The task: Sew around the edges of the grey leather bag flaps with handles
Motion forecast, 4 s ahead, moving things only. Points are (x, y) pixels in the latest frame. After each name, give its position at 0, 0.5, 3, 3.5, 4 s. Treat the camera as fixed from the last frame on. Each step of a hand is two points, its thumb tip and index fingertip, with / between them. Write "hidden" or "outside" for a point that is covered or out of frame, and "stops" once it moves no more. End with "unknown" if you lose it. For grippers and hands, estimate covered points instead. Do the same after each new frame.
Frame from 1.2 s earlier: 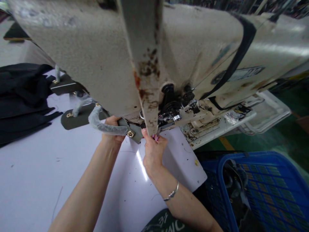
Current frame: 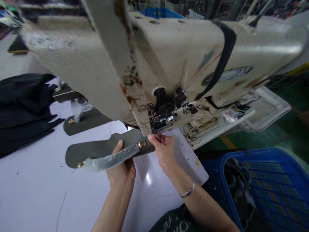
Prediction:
grey leather bag flap with handle: (110, 151) (120, 154) (110, 146) (106, 147) (116, 168)
pink-handled thread snips: (161, 138) (162, 134) (158, 136) stops
left hand: (125, 141)/(119, 140) (139, 166)/(134, 158) unknown
right hand: (149, 135)/(150, 144) (150, 133)/(154, 142) (148, 129)/(143, 140) (145, 129)/(139, 138) (146, 130)/(146, 142)

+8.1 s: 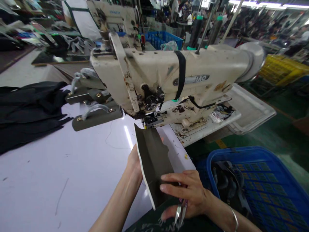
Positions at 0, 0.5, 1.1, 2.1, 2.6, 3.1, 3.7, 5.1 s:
grey leather bag flap with handle: (154, 161) (171, 146) (172, 139) (170, 143) (169, 142) (171, 143) (171, 143) (174, 145)
pink-handled thread snips: (181, 213) (200, 149) (195, 132) (187, 130) (187, 139) (186, 141) (187, 141) (192, 143)
right hand: (167, 209)/(163, 185) (183, 156)/(181, 153) (181, 136)/(177, 132) (185, 134)/(175, 126) (178, 145)/(175, 138) (174, 147)/(174, 140) (176, 148)/(176, 143) (179, 150)/(177, 143)

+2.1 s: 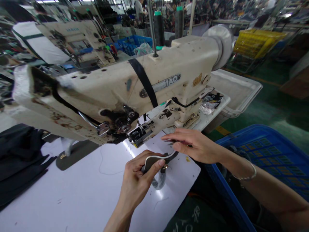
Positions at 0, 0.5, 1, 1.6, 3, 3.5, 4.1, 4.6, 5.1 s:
grey leather bag flap with handle: (160, 160) (159, 160) (161, 161) (161, 162) (165, 164) (165, 162) (164, 163) (165, 160) (165, 156)
pink-handled thread snips: (175, 141) (177, 151) (176, 153) (178, 154) (182, 156) (183, 154) (182, 156) (182, 151) (191, 139)
left hand: (164, 161)/(165, 161) (162, 161)/(163, 159) (163, 161)/(165, 164) (164, 162)/(166, 164) (166, 165)/(169, 165) (167, 164)/(170, 166) (166, 164)/(168, 164) (167, 162)/(168, 162) (157, 150)/(156, 147)
right hand: (172, 148)/(162, 139) (168, 162)/(164, 154) (165, 165)/(163, 157) (166, 167)/(166, 160) (169, 169)/(165, 161) (170, 170)/(166, 160) (168, 170)/(166, 162) (171, 166)/(166, 153) (174, 149)/(178, 150)

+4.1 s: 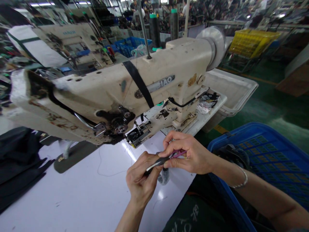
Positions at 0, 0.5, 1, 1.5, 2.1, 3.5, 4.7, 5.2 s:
grey leather bag flap with handle: (160, 162) (161, 159) (161, 154) (161, 155) (163, 161) (159, 162) (162, 159) (161, 154)
pink-handled thread snips: (177, 154) (177, 149) (186, 138) (184, 134) (171, 144) (173, 151) (171, 141) (184, 135)
left hand: (162, 163)/(165, 163) (163, 160)/(165, 160) (153, 149)/(153, 147) (150, 149)/(148, 143) (154, 160)/(155, 160) (155, 162)/(158, 160) (154, 157)/(153, 157) (154, 151)/(148, 146)
right hand: (164, 168)/(161, 160) (166, 164)/(162, 151) (169, 147)/(174, 149) (169, 147)/(172, 147) (171, 139)/(161, 141) (160, 162)/(156, 156) (165, 149)/(162, 143) (168, 146)/(168, 146)

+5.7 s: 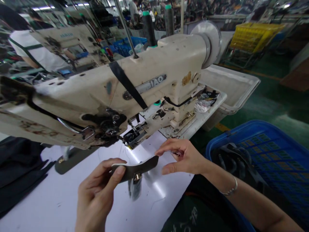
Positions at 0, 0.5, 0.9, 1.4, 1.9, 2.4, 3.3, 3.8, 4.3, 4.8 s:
grey leather bag flap with handle: (135, 169) (131, 165) (129, 166) (130, 169) (132, 169) (139, 167) (143, 167) (144, 167) stops
pink-handled thread snips: (177, 153) (163, 146) (153, 147) (150, 161) (157, 150) (157, 151) (160, 154) (162, 157) stops
left hand: (123, 170)/(119, 166) (122, 169)/(115, 161) (129, 166)/(134, 160) (128, 164)/(134, 160) (135, 168)/(136, 166) (138, 171)/(138, 170) (141, 170)/(142, 170) (142, 171)/(143, 171) (143, 170)/(144, 171) (145, 171)/(145, 171)
right hand: (161, 175)/(157, 156) (144, 159)/(144, 151) (133, 162)/(134, 159) (142, 162)/(121, 162) (142, 162)/(134, 151) (147, 167)/(147, 158) (150, 169)/(152, 160) (151, 170)/(151, 161) (152, 170)/(151, 162) (154, 170)/(151, 162)

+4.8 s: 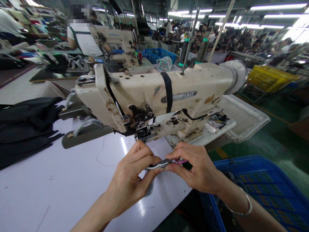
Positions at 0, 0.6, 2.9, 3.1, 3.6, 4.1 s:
grey leather bag flap with handle: (162, 164) (163, 164) (165, 163) (166, 169) (167, 157) (171, 165)
pink-handled thread snips: (179, 161) (178, 161) (195, 200) (203, 182) (195, 181) (199, 190)
left hand: (159, 168)/(162, 167) (162, 167)/(164, 166) (151, 185)/(154, 184) (161, 181)/(166, 173) (166, 177)/(176, 175) (169, 198)/(172, 200)
right hand: (168, 169)/(169, 161) (168, 169)/(169, 161) (186, 182)/(184, 187) (185, 171)/(191, 178) (189, 168)/(186, 170) (198, 179)/(194, 177)

